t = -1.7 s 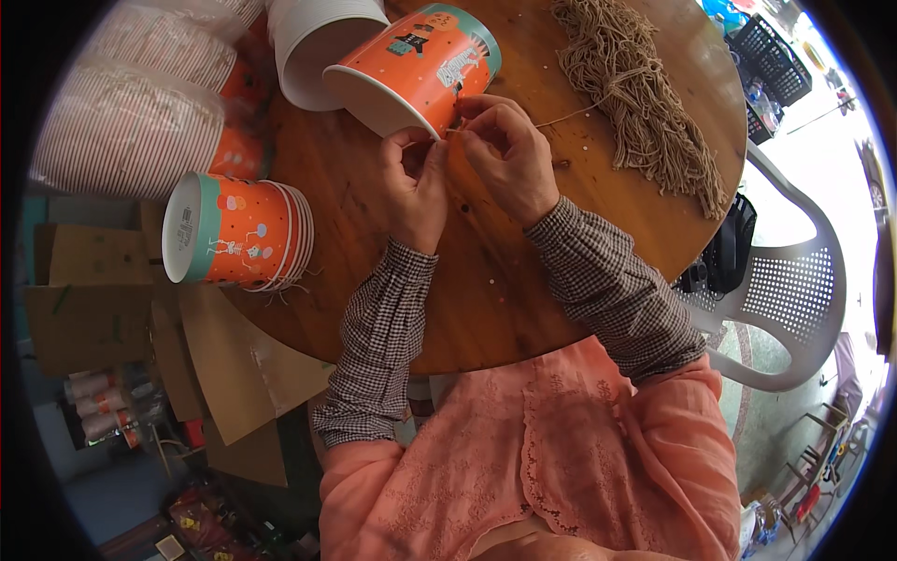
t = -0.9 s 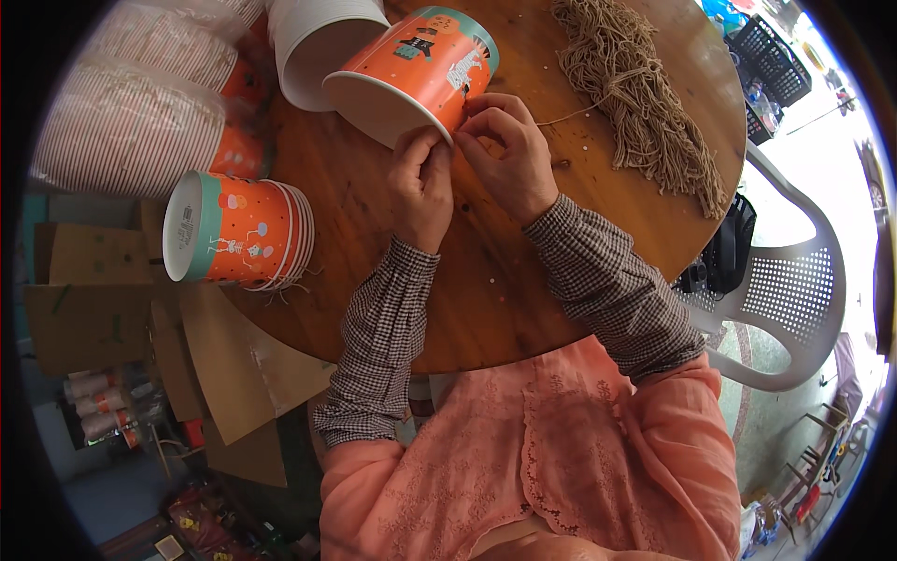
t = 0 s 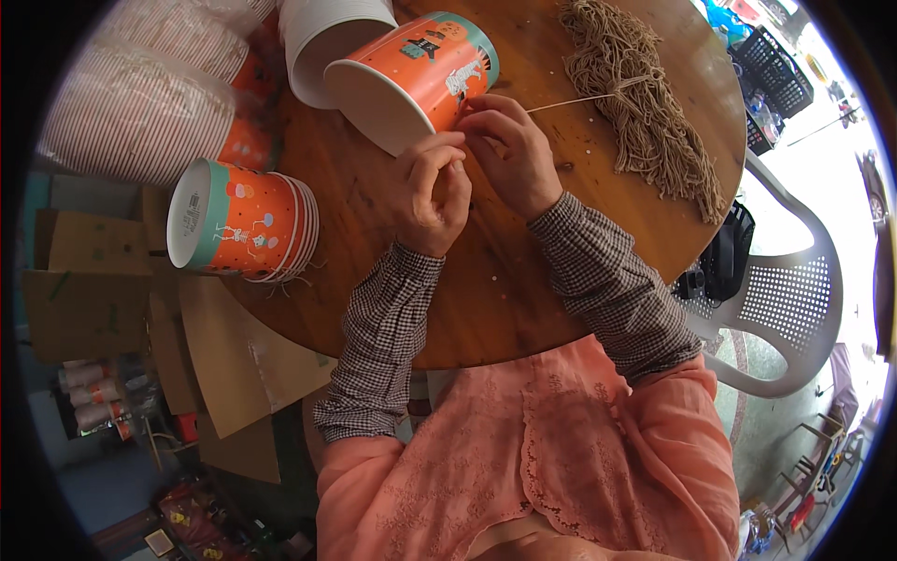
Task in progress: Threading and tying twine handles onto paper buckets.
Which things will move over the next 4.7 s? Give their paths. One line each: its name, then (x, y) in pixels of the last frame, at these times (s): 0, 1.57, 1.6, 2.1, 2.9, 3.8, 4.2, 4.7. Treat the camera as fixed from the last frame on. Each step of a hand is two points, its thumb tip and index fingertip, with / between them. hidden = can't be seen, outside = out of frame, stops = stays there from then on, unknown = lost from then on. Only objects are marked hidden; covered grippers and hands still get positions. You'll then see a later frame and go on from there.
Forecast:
orange printed paper bucket: (412, 79) (468, 72) (467, 73) (467, 70) (407, 82) (420, 83) (446, 75) (471, 72)
strand of twine: (544, 108) (553, 115) (552, 115) (552, 98) (467, 131) (481, 177) (482, 176) (475, 183)
left hand: (455, 156)/(460, 147) (439, 145)/(441, 142) (440, 146)/(442, 142) (447, 152)/(443, 145) (427, 143)/(435, 140) (442, 148)/(456, 141) (442, 148)/(452, 142) (435, 146)/(438, 138)
right hand: (472, 137)/(470, 122) (462, 153)/(461, 137) (463, 152)/(462, 136) (480, 127)/(480, 121) (485, 112)/(479, 105) (466, 147)/(463, 134) (466, 138)/(464, 132) (462, 155)/(466, 145)

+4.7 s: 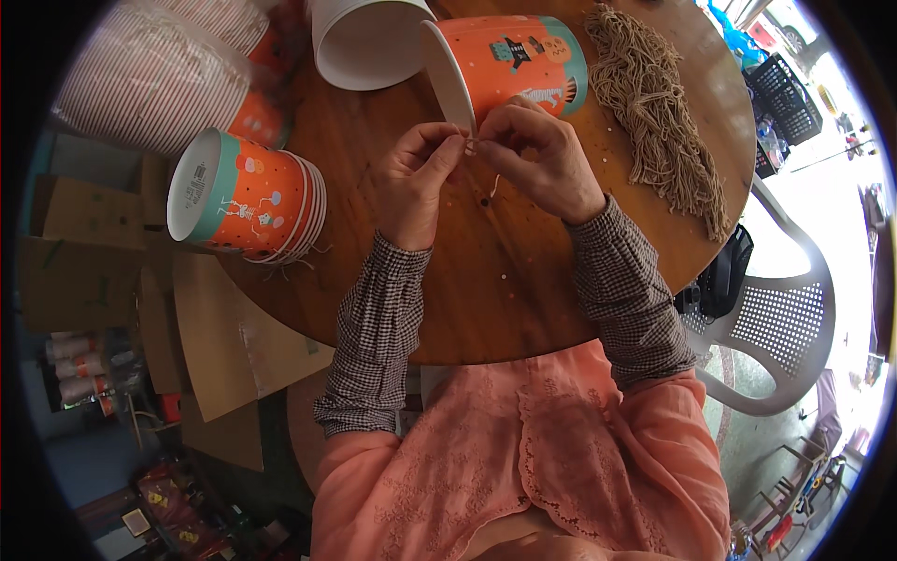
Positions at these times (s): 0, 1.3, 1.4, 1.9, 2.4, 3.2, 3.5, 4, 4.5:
orange printed paper bucket: (502, 67) (504, 68) (505, 69) (501, 65) (501, 65) (502, 66) (503, 71) (509, 79) (564, 157)
strand of twine: (495, 180) (496, 184) (496, 184) (516, 180) (496, 161) (467, 134) (468, 137) (441, 218) (455, 241)
left hand: (457, 138)/(460, 131) (449, 139)/(469, 146) (449, 137)/(470, 143) (461, 139)/(470, 135) (446, 131)/(448, 133) (448, 143)/(473, 143) (446, 143)/(468, 146) (449, 147)/(457, 157) (456, 153)/(476, 151)
right hand: (484, 150)/(488, 141) (483, 149)/(479, 135) (483, 151)/(478, 135) (501, 123)/(499, 120) (505, 120)/(507, 125) (477, 154)/(475, 143) (465, 179)/(464, 160) (424, 334)/(412, 313) (462, 340)/(454, 327)

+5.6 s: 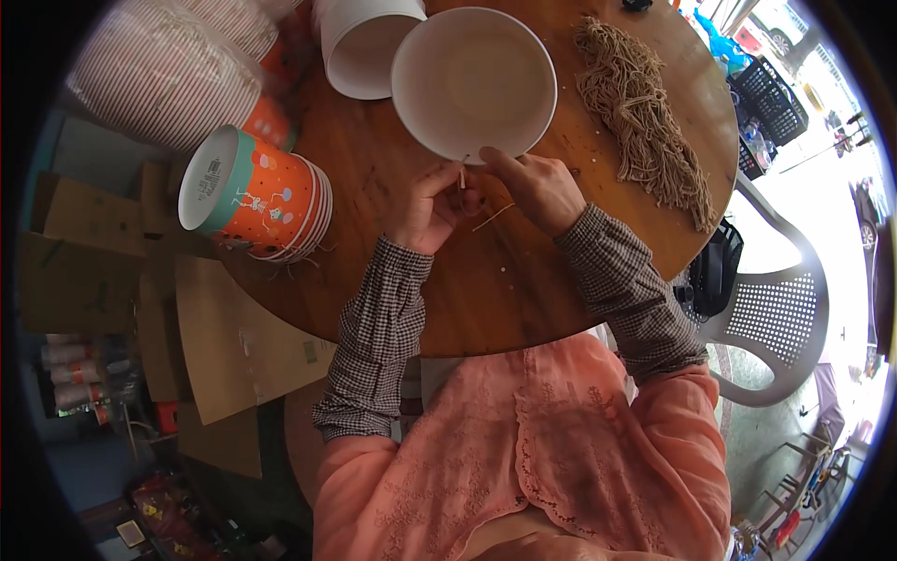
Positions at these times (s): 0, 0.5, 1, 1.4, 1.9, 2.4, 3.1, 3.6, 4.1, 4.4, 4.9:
orange printed paper bucket: (474, 86) (540, 116) (569, 121) (487, 101) (467, 76) (500, 64) (532, 60) (532, 60) (532, 60) (532, 60) (519, 23)
strand of twine: (485, 222) (462, 233) (473, 231) (471, 216) (468, 151) (488, 143) (491, 125) (489, 124) (486, 114) (490, 105) (484, 126)
left hand: (452, 160)/(468, 168) (472, 168)/(480, 185) (492, 172)/(500, 174) (421, 145)/(424, 143) (440, 137)/(479, 144) (482, 157)/(492, 172) (459, 143)/(477, 170) (479, 156)/(479, 177) (481, 159)/(479, 162) (500, 175)/(504, 173) (555, 47)/(503, 15)
right hand: (501, 176)/(489, 151) (449, 291)/(430, 254) (434, 308)/(416, 286) (525, 276)/(503, 260) (509, 131)/(494, 125) (520, 135)/(509, 129) (499, 161)/(500, 157) (495, 166)/(496, 165) (498, 163)/(500, 160) (510, 151)/(509, 151) (451, 240)/(446, 228)

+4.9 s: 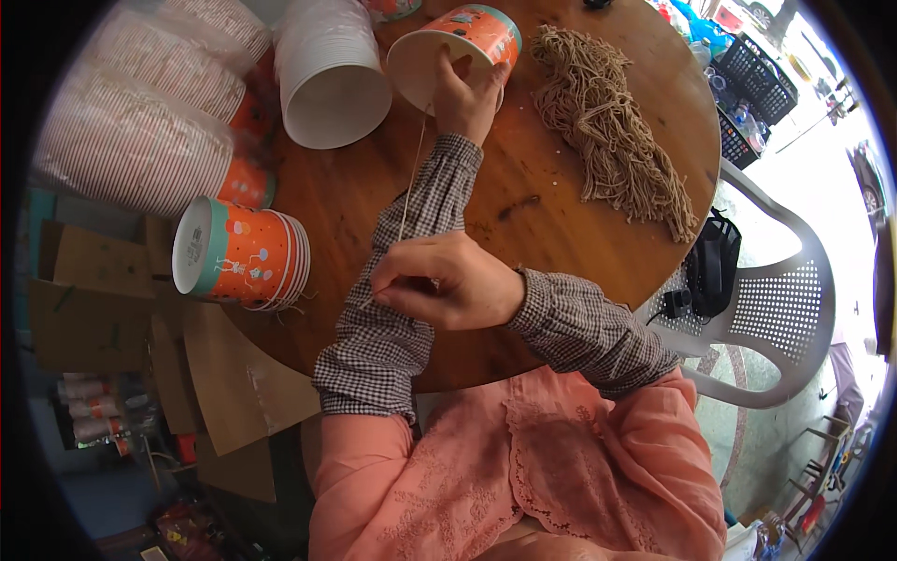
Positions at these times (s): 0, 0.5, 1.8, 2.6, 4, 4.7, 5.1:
orange printed paper bucket: (454, 53) (459, 116) (385, 138) (400, 149) (367, 163) (382, 178) (422, 181)
strand of twine: (412, 182) (459, 64) (414, 112) (396, 141) (463, 193) (406, 178) (479, 217)
left hand: (500, 69)/(446, 44) (444, 183)/(439, 168) (427, 194)/(424, 176) (459, 207)/(454, 194) (428, 196)/(421, 182) (428, 204)/(427, 200) (427, 195)/(434, 197)
right hand: (392, 297)/(386, 288) (528, 71)/(527, 64) (439, 184)/(440, 173) (436, 193)/(425, 162) (447, 176)/(437, 166) (456, 224)/(446, 201) (523, 212)/(498, 186)

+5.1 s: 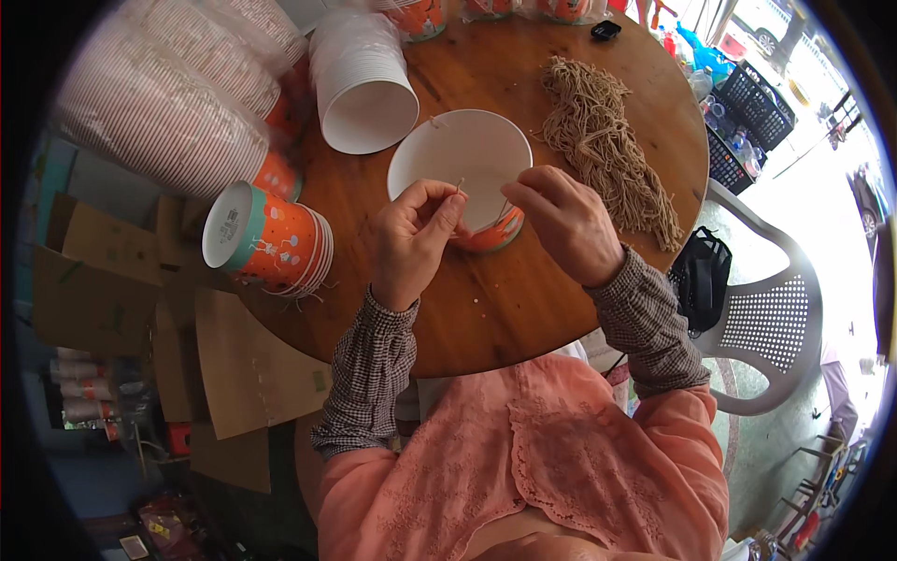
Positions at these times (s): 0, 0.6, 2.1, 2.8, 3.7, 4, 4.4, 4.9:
orange printed paper bucket: (460, 178) (465, 173) (460, 186) (478, 200) (478, 197) (474, 189) (483, 189) (496, 188)
strand of twine: (498, 215) (474, 162) (465, 171) (490, 181) (491, 180) (469, 176) (484, 175) (508, 178)
left hand: (457, 194)/(462, 196) (500, 223)/(502, 230) (480, 216)/(479, 197) (465, 226)/(456, 204) (464, 231)/(475, 227) (455, 222)/(474, 223) (476, 228)/(487, 221) (483, 229)/(488, 222)
right hand: (532, 214)/(514, 190) (513, 207)/(503, 194) (481, 220)/(489, 206) (487, 235)/(491, 229) (490, 237)/(492, 228) (484, 244)/(478, 226) (500, 225)/(494, 214) (520, 215)/(517, 209)

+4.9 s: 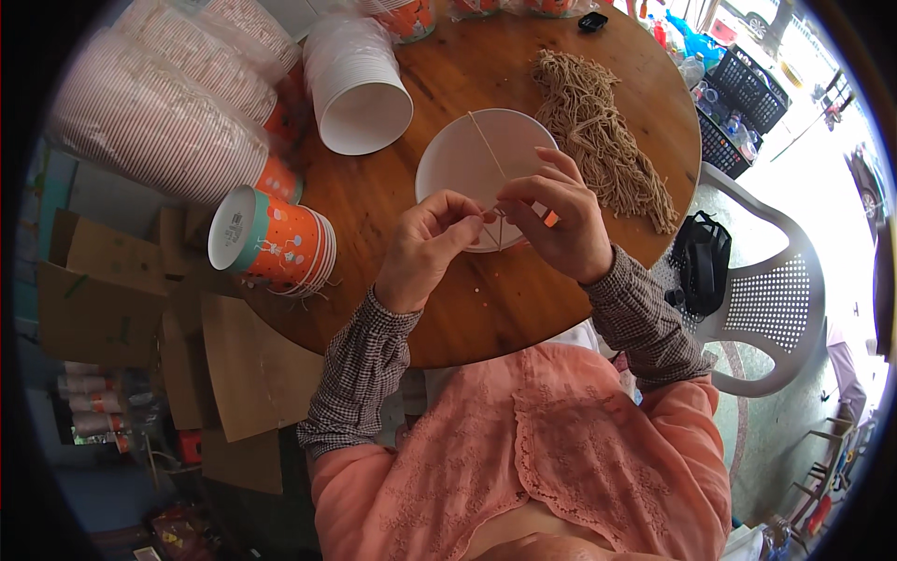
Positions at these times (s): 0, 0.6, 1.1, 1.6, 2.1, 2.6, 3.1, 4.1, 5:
orange printed paper bucket: (488, 178) (492, 193) (494, 194) (503, 202) (501, 185) (489, 176) (228, 213) (260, 243) (260, 243)
strand of twine: (499, 168) (503, 211) (499, 211) (525, 185) (493, 238) (527, 234) (271, 264) (305, 284) (305, 284)
left hand: (478, 218)/(482, 211) (478, 232)/(472, 230) (489, 229)/(482, 224) (486, 242)/(476, 239) (483, 246)/(481, 237) (519, 235)/(520, 219) (219, 282)/(226, 277) (340, 164)/(326, 163) (342, 159)/(335, 164)
right hand: (512, 203)/(509, 197) (520, 208)/(519, 203) (514, 206)/(513, 199) (567, 176)/(558, 164) (589, 192)/(588, 182) (537, 266)/(526, 242) (549, 260)/(542, 237) (454, 148)/(451, 141) (414, 115)/(422, 111)

